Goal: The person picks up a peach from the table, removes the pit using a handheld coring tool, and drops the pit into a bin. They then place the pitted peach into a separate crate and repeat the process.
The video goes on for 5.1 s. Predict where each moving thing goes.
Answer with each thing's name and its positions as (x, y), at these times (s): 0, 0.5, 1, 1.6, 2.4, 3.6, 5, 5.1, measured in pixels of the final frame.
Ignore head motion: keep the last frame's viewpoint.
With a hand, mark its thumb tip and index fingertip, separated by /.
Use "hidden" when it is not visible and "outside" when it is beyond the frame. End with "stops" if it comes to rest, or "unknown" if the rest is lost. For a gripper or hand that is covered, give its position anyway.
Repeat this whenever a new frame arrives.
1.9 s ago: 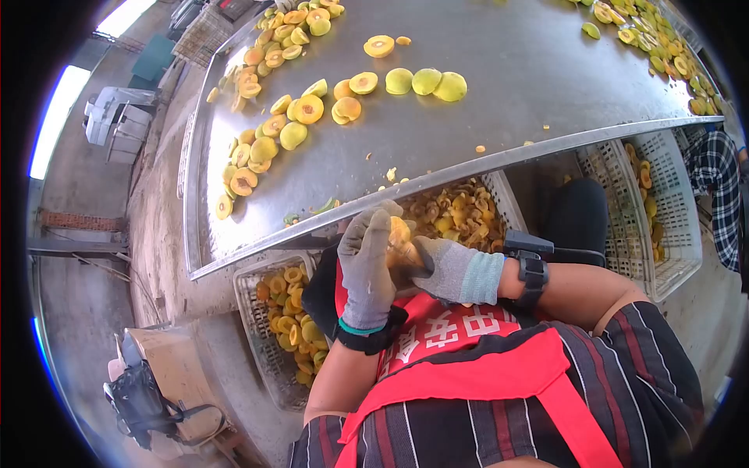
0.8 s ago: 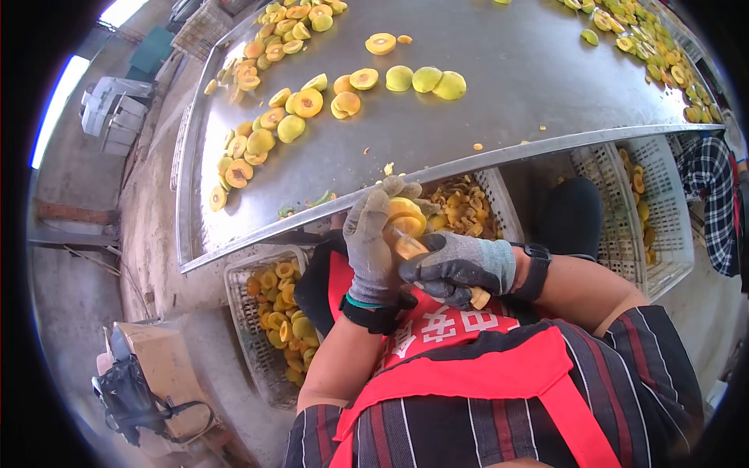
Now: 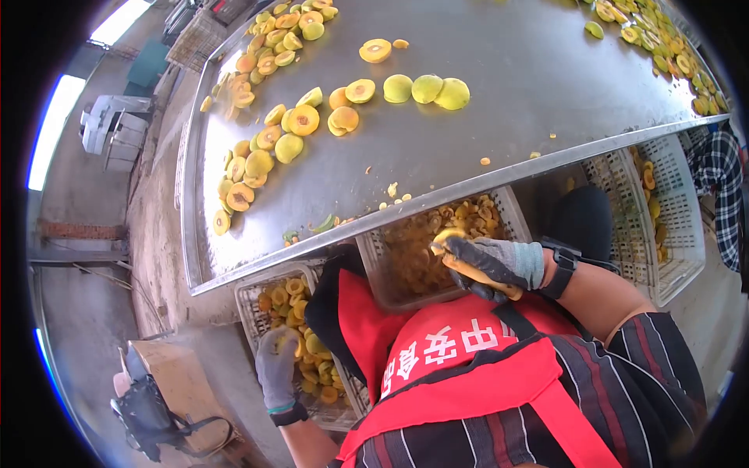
wooden-handled coring tool: (470, 270) (472, 257) (433, 225) (417, 246) (436, 278) (456, 287) (461, 273) (460, 273)
yellow peach half: (343, 121) (353, 118) (360, 198) (384, 232) (400, 245) hidden hidden hidden
green-skinned peach half: (428, 89) (428, 89) (428, 89) (428, 89) (428, 89) (428, 89) (383, 253) (386, 257)
peach pit with flesh: hidden hidden hidden hidden hidden (427, 267) (431, 249) (430, 250)
left hand: (279, 327)/(285, 327) (366, 125)/(347, 99) (323, 194)/(369, 164) (391, 227)/(384, 210) (418, 246)/(417, 222) (273, 327)/(270, 319) (364, 244)/(384, 226) (364, 247)/(385, 230)
right hand: (449, 250)/(465, 283) (463, 218)/(463, 271) (424, 247)/(422, 234) (400, 269)/(394, 245) (412, 289)/(416, 298) (439, 273)/(439, 281) (448, 265)/(445, 280) (444, 258)/(445, 282)

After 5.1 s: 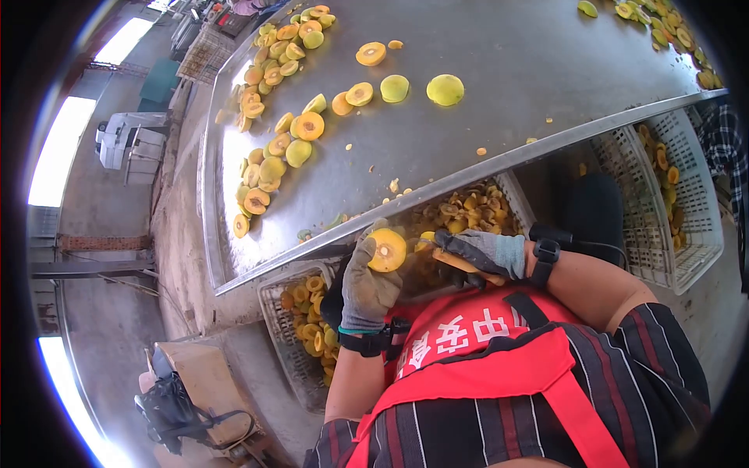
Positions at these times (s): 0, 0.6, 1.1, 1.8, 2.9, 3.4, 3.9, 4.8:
wooden-handled coring tool: (456, 262) (456, 249) (442, 240) (447, 246) (434, 262) (445, 273) (451, 265) (457, 248)
green-skinned peach half: (385, 249) (394, 250) (419, 234) (426, 224) (416, 252) (425, 248) (320, 290) hidden
green-skinned peach half: (445, 90) (445, 90) (445, 90) (445, 90) (445, 90) (445, 90) (445, 90) (441, 108)
left hand: (363, 240)/(385, 224) (369, 238)/(388, 228) (395, 219)/(416, 205) (412, 215)/(429, 203) (410, 226)/(426, 217) (407, 226)/(427, 222) (294, 277)/(320, 261) (451, 127)/(433, 100)
right hand: (438, 247)/(444, 272) (438, 249)/(444, 264) (434, 254)/(437, 244) (432, 257)/(433, 260) (426, 271)/(428, 264) (432, 289)/(440, 300) (446, 281)/(449, 259) (445, 231)/(452, 257)

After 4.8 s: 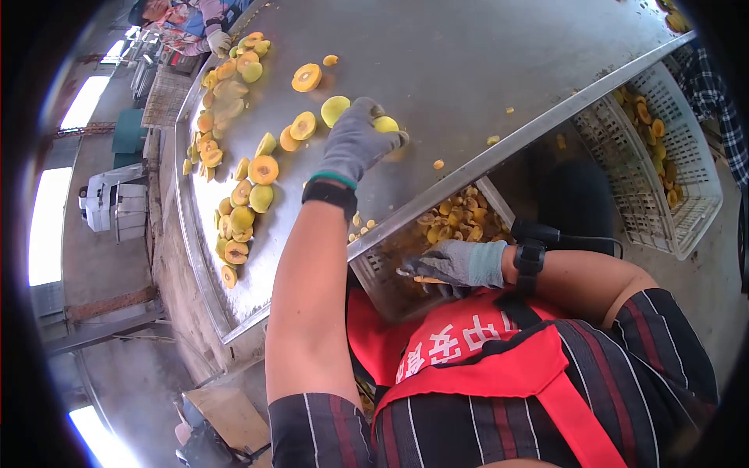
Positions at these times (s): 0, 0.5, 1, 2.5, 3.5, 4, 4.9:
wooden-handled coring tool: (428, 278) (389, 278) (388, 288) (406, 329) (425, 268) (426, 274) (372, 291)
green-skinned peach half: (385, 126) (332, 282) (354, 282) (376, 283) hidden hidden hidden
green-skinned peach half: (336, 111) (336, 111) (336, 111) (336, 111) (336, 111) (355, 152) (331, 296)
left hand: (399, 144)/(376, 118) (289, 293)/(320, 242) (328, 297)/(334, 257) (334, 274)/(362, 249) (271, 241)/(256, 222) (364, 162)/(350, 141) (280, 303)/(311, 274)
right hand: (411, 266)/(426, 286) (389, 297)/(387, 270) (375, 309)/(372, 290) (379, 319)/(391, 337) (405, 277)/(417, 278) (408, 282)/(417, 281) (372, 317)/(359, 281)

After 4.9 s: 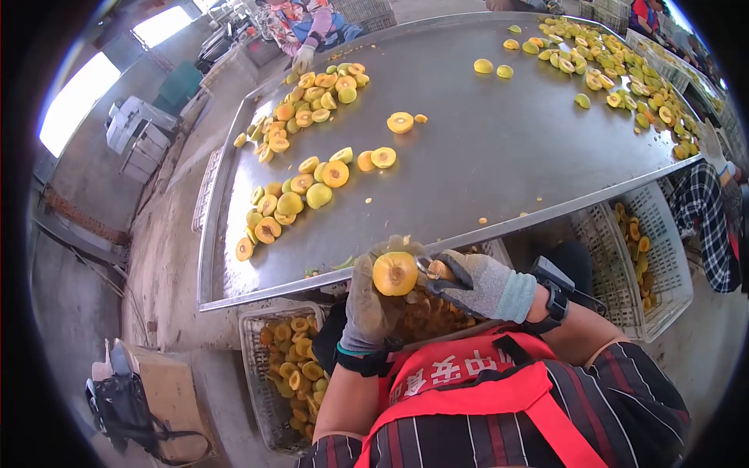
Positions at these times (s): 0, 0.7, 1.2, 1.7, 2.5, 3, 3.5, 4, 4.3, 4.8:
wooden-handled coring tool: (441, 270) (422, 296) (431, 313) (433, 312) (453, 299) (455, 302) (433, 288) (428, 294) (439, 311) (427, 305)
green-skinned peach half: (394, 273) (411, 283) (416, 286) (386, 275) hidden hidden hidden hidden hidden hidden
green-skinned peach half: (318, 195) (318, 195) (318, 195) (318, 195) (322, 193) (350, 227) (397, 284) (406, 279) (410, 293) (410, 288)
peach pit with flesh: hidden hidden hidden (406, 291) (434, 281) (434, 278) hidden hidden hidden hidden
left hand: (363, 254)/(396, 244) (391, 262)/(413, 260) (409, 269)/(427, 266) (355, 260)/(382, 243) (327, 199)/(309, 183) (347, 228)/(347, 208) (374, 281)/(394, 260) (398, 279)/(401, 258) (406, 283)/(415, 266) (408, 281)/(406, 260)
right hand: (435, 289)/(431, 262) (416, 310)/(419, 291) (414, 322)/(418, 332) (425, 306)/(429, 332) (438, 277)/(443, 306) (439, 299)/(441, 313) (423, 297)/(435, 306) (416, 302)/(415, 301) (422, 321)/(424, 330) (412, 318)/(412, 300)

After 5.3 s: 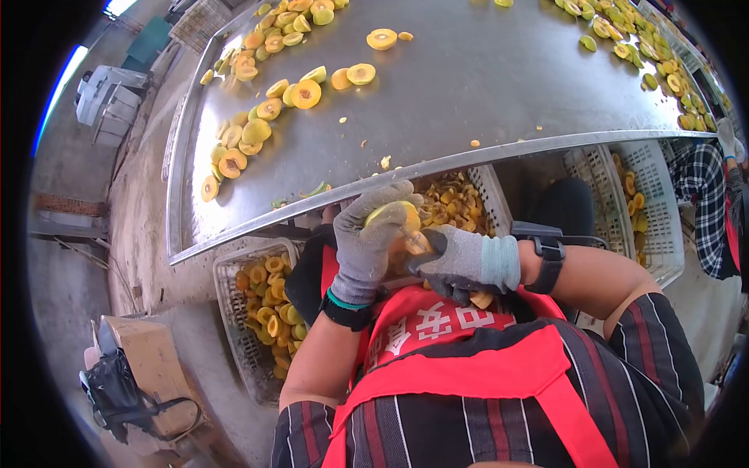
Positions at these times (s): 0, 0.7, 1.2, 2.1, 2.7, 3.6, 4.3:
wooden-handled coring tool: (424, 247) (415, 241) (396, 241) (379, 229) (371, 241) (388, 266) (386, 259)
green-skinned peach half: (398, 220) (401, 210) (364, 218) (324, 239) (324, 247) (351, 253) (362, 236)
left hand: (396, 208)/(407, 189) (384, 192)/(394, 176) (352, 207)/(358, 186) (284, 228)/(337, 209) (322, 251)/(337, 211) (348, 235)/(370, 221) (346, 219)/(356, 203)
right hand: (412, 271)/(417, 275) (390, 264)/(387, 241) (385, 259)/(383, 238) (374, 250)/(370, 227) (366, 264)/(373, 237) (374, 291)/(378, 275) (373, 284)/(375, 275)

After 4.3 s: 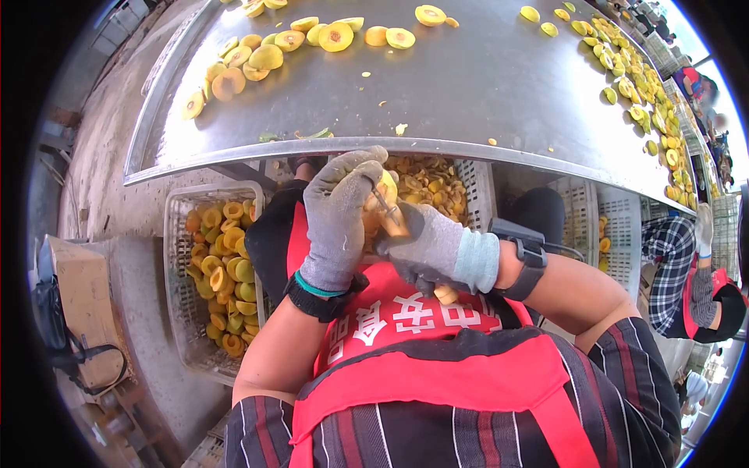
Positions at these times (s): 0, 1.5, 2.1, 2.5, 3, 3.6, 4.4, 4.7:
wooden-handled coring tool: (397, 227) (417, 234) (426, 233) (455, 227) (456, 190) (453, 190) (452, 198) (450, 200)
green-skinned peach half: (380, 193) (349, 178) hidden hidden hidden hidden hidden hidden
yellow peach half: (400, 39) (400, 39) (400, 39) (400, 39) (400, 39) (412, 38) (423, 35) (425, 28)
peach pit with flesh: hidden (389, 203) (396, 204) (423, 200) hidden hidden hidden hidden
left hand: (365, 170)/(378, 157) (321, 154)/(348, 141) (293, 210)/(283, 164) (425, 215)/(432, 184) (388, 164)/(391, 143) (420, 72)/(416, 50) (428, 72)/(419, 47) (433, 35)/(426, 8)
right hand: (378, 252)/(378, 242) (408, 266)/(406, 272) (414, 188)/(398, 226) (430, 199)/(439, 243) (444, 202)/(448, 211) (445, 196)/(450, 187) (452, 206)/(456, 202) (453, 210)/(454, 205)

